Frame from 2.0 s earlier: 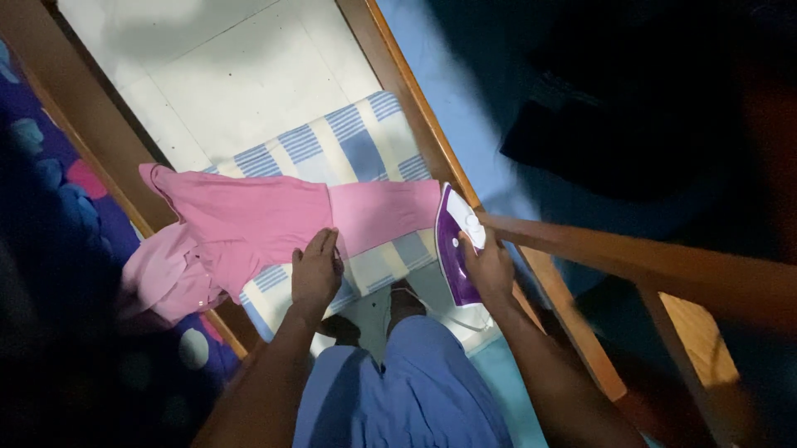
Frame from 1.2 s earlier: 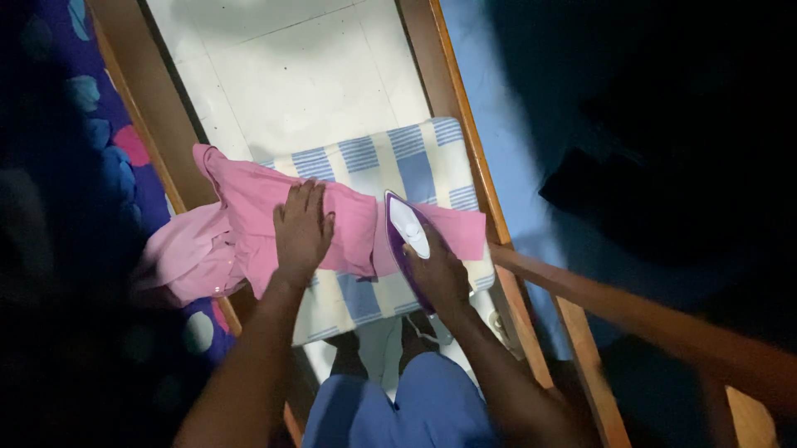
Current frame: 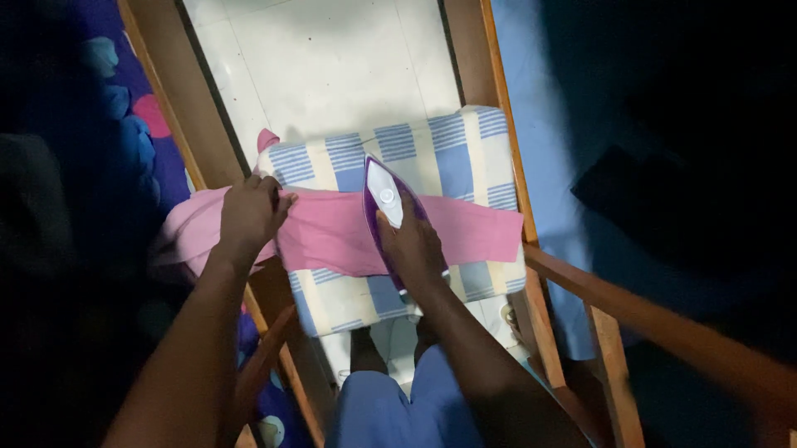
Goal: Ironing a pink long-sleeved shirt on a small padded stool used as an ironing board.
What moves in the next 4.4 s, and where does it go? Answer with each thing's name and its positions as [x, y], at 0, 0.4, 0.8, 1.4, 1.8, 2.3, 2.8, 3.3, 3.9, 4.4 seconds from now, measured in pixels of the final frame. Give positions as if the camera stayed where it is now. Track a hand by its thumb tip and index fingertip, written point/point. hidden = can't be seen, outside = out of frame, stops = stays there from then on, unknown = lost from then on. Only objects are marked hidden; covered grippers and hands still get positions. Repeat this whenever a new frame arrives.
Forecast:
purple and white iron: [394, 217] [401, 257] [392, 219] [403, 261] [378, 210] [381, 246] [374, 224] [384, 266] [363, 212] [405, 270]
left hand: [294, 198]/[273, 194] [296, 197]/[281, 190] [300, 195]/[285, 191] [297, 189]/[284, 186] [292, 196]/[278, 195] [273, 192]/[259, 196] [285, 203]/[274, 202] stops
right hand: [379, 216]/[404, 191] [386, 259]/[411, 230] [374, 215]/[399, 191] [385, 267]/[413, 242] [357, 208]/[386, 189] [360, 253]/[388, 225] [349, 223]/[379, 203] [364, 273]/[392, 248] [341, 208]/[369, 186] [387, 279]/[415, 253]

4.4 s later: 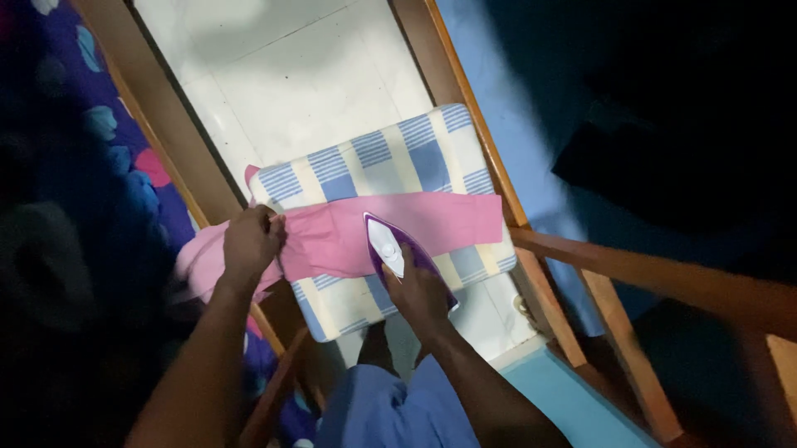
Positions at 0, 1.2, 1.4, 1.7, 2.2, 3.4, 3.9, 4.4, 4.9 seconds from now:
pink long-sleeved shirt: [303, 241] [317, 235] [309, 240] [320, 229] [347, 240] hidden hidden [323, 225] [325, 224]
purple and white iron: [400, 260] [509, 255] [531, 299] [596, 328] [617, 299] [621, 290] [622, 292] [615, 297] [609, 292]
left hand: [284, 218]/[274, 220] [287, 217]/[275, 215] [288, 212]/[278, 209] [304, 191]/[295, 186] [319, 198]/[309, 195] unknown
right hand: [384, 271]/[406, 244] [513, 281]/[535, 276] [542, 329]/[557, 324] [606, 354]/[612, 350] [642, 320]/[649, 312] [616, 303]/[621, 304] [613, 309]/[616, 313] [601, 311]/[611, 320] [575, 308]/[608, 328]

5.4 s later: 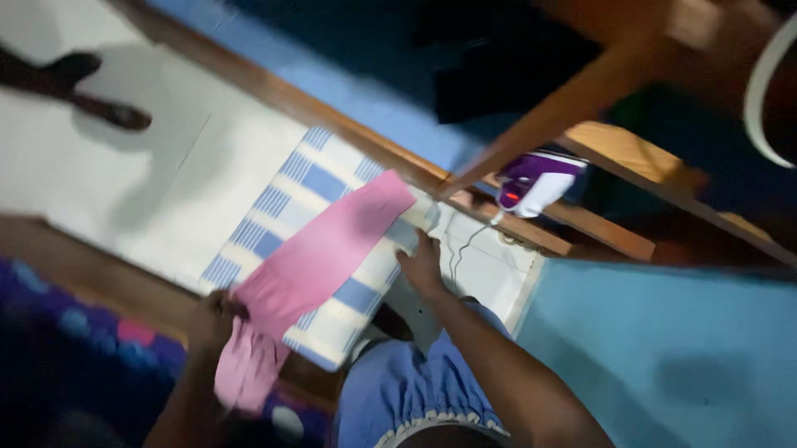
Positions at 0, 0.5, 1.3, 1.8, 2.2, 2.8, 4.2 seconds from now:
pink long-sleeved shirt: [276, 296] [275, 306] [263, 315] [266, 319] [297, 319] [278, 311] outside
left hand: [231, 296]/[236, 304] [238, 303]/[236, 302] [201, 317]/[201, 322] [232, 296]/[236, 305] [233, 292]/[242, 298] [221, 313]/[230, 318] outside
right hand: [399, 253]/[420, 229] [363, 221]/[366, 200] [350, 220]/[349, 195] [348, 211]/[351, 204] [352, 204]/[354, 199] [342, 195]/[347, 194] [411, 110]/[432, 127]

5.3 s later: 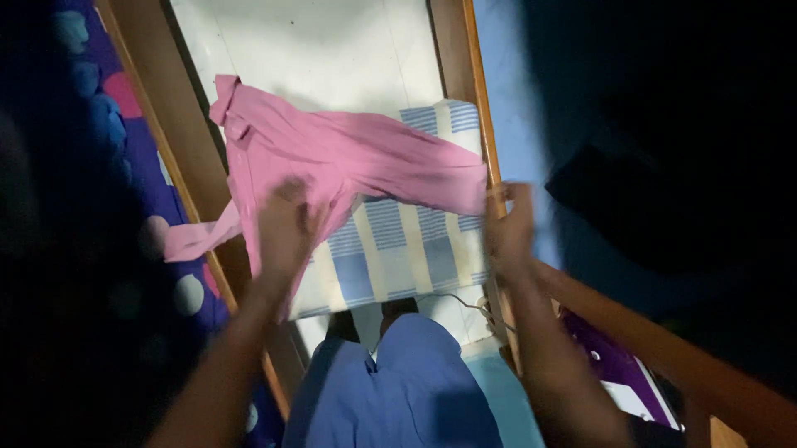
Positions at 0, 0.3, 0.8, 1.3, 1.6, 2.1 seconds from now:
pink long-sleeved shirt: [318, 164] [321, 172] [328, 177] [343, 180] [336, 191] [340, 187]
left hand: [318, 209]/[302, 182] [323, 247]/[329, 220] [324, 247]/[326, 224] [348, 253]/[346, 231] [400, 246]/[405, 249] [441, 232]/[438, 226]
right hand: [494, 200]/[497, 188] [433, 226]/[440, 201] [456, 226]/[454, 210] [495, 208]/[496, 186] [498, 193]/[504, 177] [514, 197]/[517, 200]

